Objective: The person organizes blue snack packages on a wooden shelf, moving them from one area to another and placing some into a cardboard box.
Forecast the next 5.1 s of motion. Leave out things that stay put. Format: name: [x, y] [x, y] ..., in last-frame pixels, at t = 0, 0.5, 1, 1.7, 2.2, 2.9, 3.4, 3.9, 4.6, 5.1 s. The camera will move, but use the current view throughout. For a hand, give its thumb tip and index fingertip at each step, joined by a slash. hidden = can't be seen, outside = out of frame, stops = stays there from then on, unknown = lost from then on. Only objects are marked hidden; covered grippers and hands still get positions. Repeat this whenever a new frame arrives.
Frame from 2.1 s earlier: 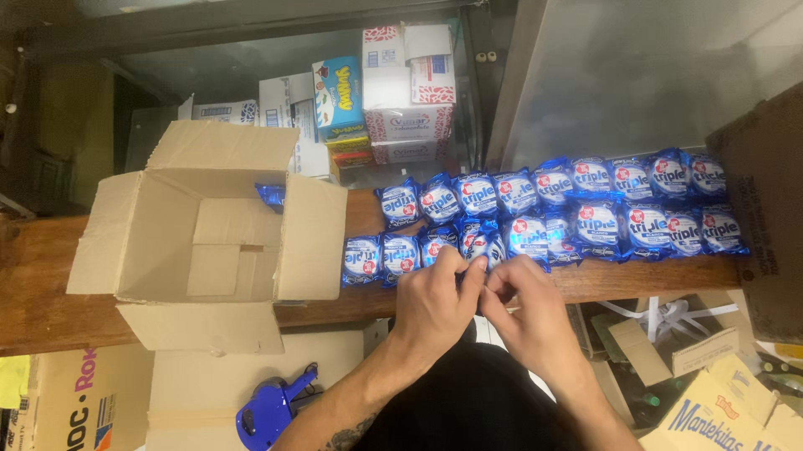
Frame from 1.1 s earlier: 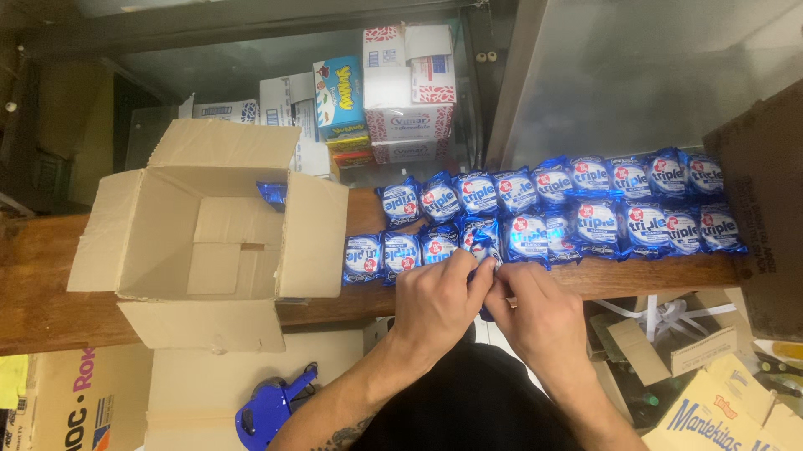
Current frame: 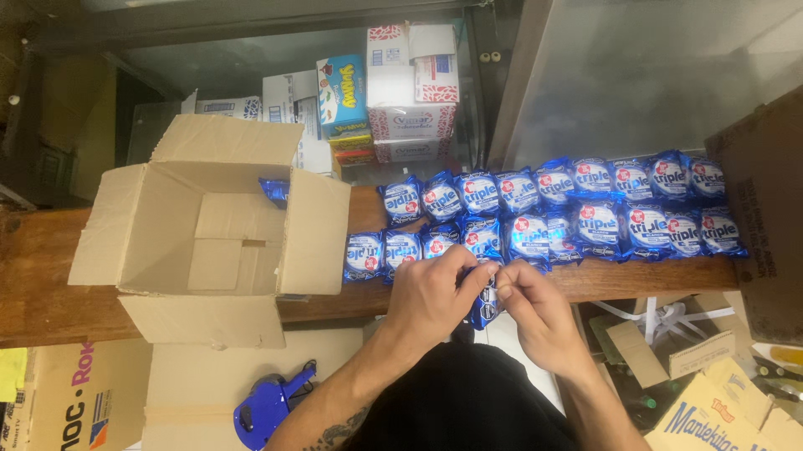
blue Triple snack packet: [483, 298] [485, 289] [483, 289] [475, 303] [480, 292] [489, 308] [485, 306] [481, 312] [477, 307] [506, 330]
left hand: [490, 266]/[470, 271] [488, 267]/[470, 267] [483, 265]/[472, 265] [486, 268]/[480, 265] [500, 257]/[494, 265] [511, 260]/[507, 269] [508, 259]/[507, 269] [512, 265]/[509, 274] [495, 269]/[493, 275] [533, 300]/[535, 289]
right hand: [504, 285]/[506, 302] [517, 287]/[516, 300] [495, 300]/[502, 298] [492, 299]/[493, 299] [497, 292]/[497, 287] [513, 296]/[512, 303] [524, 291]/[518, 297] [500, 303]/[498, 305] [550, 318]/[544, 320] [539, 303]/[536, 306]

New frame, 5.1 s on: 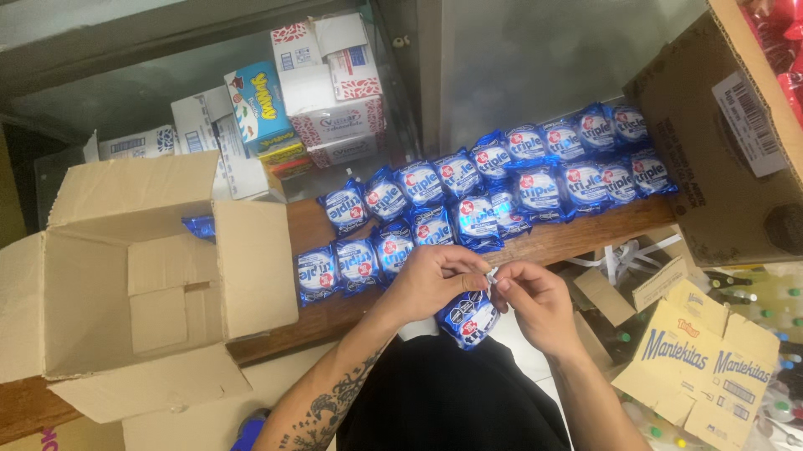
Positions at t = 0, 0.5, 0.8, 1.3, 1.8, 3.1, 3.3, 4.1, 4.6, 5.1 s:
blue Triple snack packet: [469, 317] [472, 312] [474, 308] [462, 310] [478, 327] [448, 330] [449, 329] [464, 290] [462, 264] [458, 254]
left hand: [489, 282]/[489, 270] [492, 278]/[493, 264] [492, 271]/[493, 260] [476, 276]/[480, 264] [496, 295]/[500, 282] [461, 298]/[460, 284] [460, 298]/[461, 285] [464, 251]/[463, 234] [453, 252]/[447, 234] [446, 246]/[441, 227]
right hand: [496, 282]/[494, 285] [493, 266]/[491, 265] [494, 261]/[495, 261] [516, 278]/[516, 280] [504, 286]/[504, 282] [501, 276]/[506, 279] [499, 274]/[503, 275] [452, 318]/[462, 263] [453, 281]/[474, 247] [467, 261]/[472, 251]

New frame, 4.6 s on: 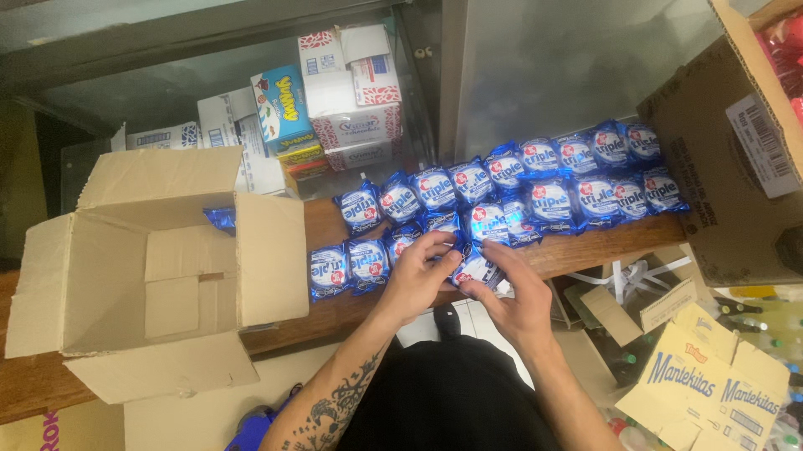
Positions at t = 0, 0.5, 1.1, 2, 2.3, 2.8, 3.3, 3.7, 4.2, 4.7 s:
blue Triple snack packet: [470, 267] [467, 256] [465, 256] [471, 262] [472, 262] [473, 258] [472, 257] [466, 251] stops
left hand: [463, 254]/[457, 238] [456, 248]/[451, 231] [461, 248]/[456, 229] [480, 247]/[470, 239] [483, 247]/[476, 240] [473, 239]/[469, 234] [471, 236]/[468, 234] [468, 230]/[464, 227] stops
right hand: [460, 283]/[483, 250] [476, 263]/[481, 253] [478, 261]/[485, 261] [490, 262]/[487, 258] [492, 259]/[491, 261] [488, 271]/[500, 263] [477, 269]/[478, 257] [465, 272]/[470, 266] [469, 270]/[481, 252] [479, 262]/[482, 252]

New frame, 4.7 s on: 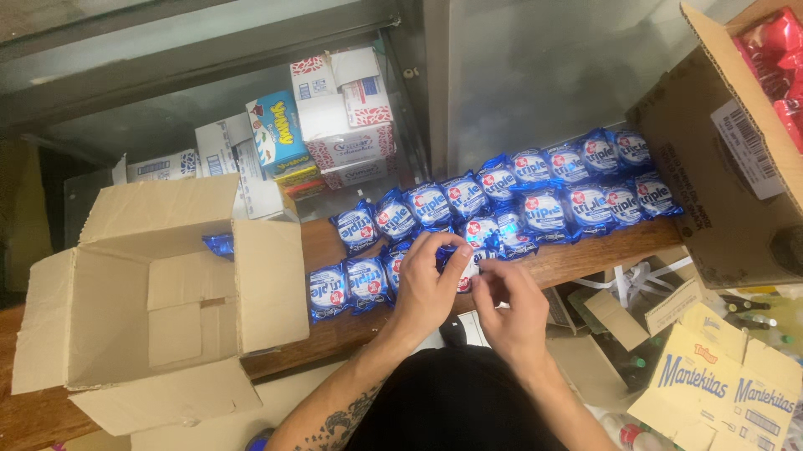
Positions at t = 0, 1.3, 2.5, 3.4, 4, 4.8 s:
blue Triple snack packet: [465, 267] [467, 275] [478, 279] [477, 286] [476, 290] [482, 299]
left hand: [468, 246]/[465, 243] [464, 250]/[461, 249] [466, 255]/[473, 256] [485, 260]/[485, 269] [483, 255]/[482, 270] [490, 258]/[481, 285]
right hand: [477, 278]/[478, 267] [508, 295]/[506, 296] [489, 293]/[489, 285] [484, 292]/[486, 289] [483, 293]/[484, 289] [499, 293]/[496, 295]

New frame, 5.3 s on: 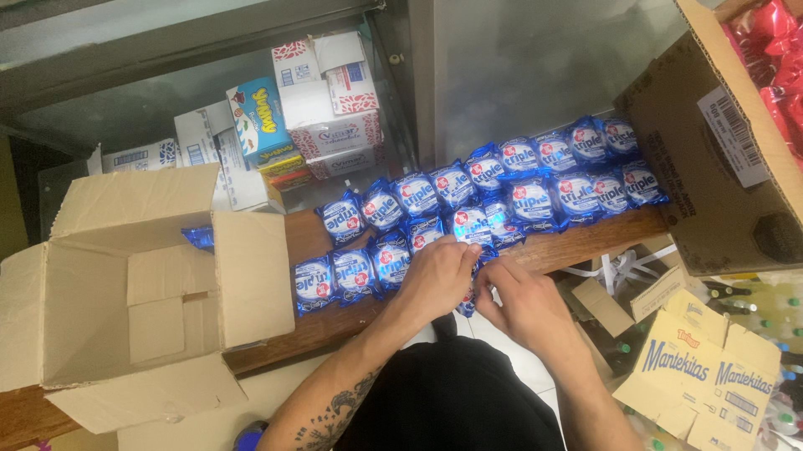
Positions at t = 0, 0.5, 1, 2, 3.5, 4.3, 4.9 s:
blue Triple snack packet: [468, 291] [467, 291] [468, 293] [469, 288] [453, 290] [460, 282] [404, 258]
left hand: [475, 244]/[468, 273] [472, 241]/[468, 271] [476, 248]/[469, 275] [466, 244]/[457, 277] [448, 250]/[442, 280] [442, 258]/[458, 257] [396, 256]/[371, 235]
right hand: [483, 285]/[485, 286] [481, 281]/[481, 281] [483, 282]/[486, 284] [479, 304]/[505, 304] [497, 286]/[504, 281] [471, 289]/[485, 249] [413, 269]/[440, 265]

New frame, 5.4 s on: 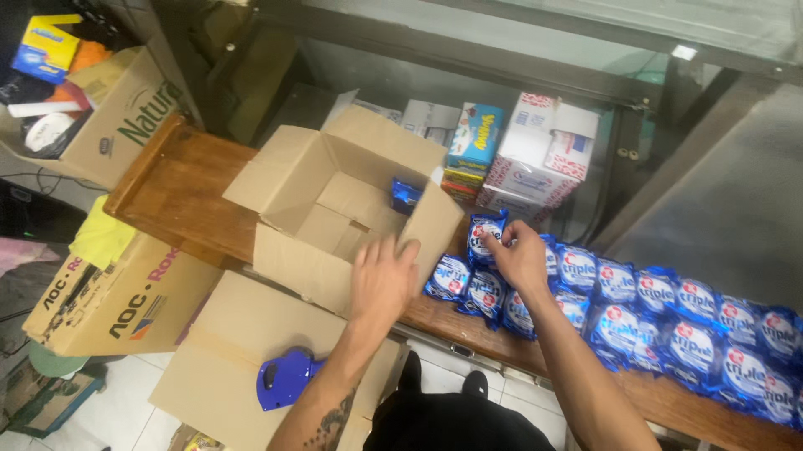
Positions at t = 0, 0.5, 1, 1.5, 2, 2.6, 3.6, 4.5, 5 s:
blue Triple snack packet: [487, 236] [461, 232] stops
blue Triple snack packet: [406, 195] [406, 195] [406, 195] [407, 207] [408, 222] [514, 298] [560, 329] stops
open brown cardboard box: [341, 209] [332, 212] [332, 215] [330, 212] [328, 218] [287, 209] stops
left hand: [416, 267]/[415, 246] [414, 276]/[413, 249] [410, 272]/[404, 232] [401, 263]/[403, 241] [398, 278]/[391, 262] [509, 302]/[506, 261] [550, 327]/[544, 303] [570, 329]/[569, 306] [577, 334]/[570, 309]
right hand: [484, 236]/[506, 245] [456, 227]/[475, 241] [437, 197]/[448, 201] [398, 207]/[404, 204] [415, 239]/[416, 214] [508, 324]/[521, 315] [570, 344]/[580, 336] [569, 348]/[581, 334] [570, 348]/[571, 345]

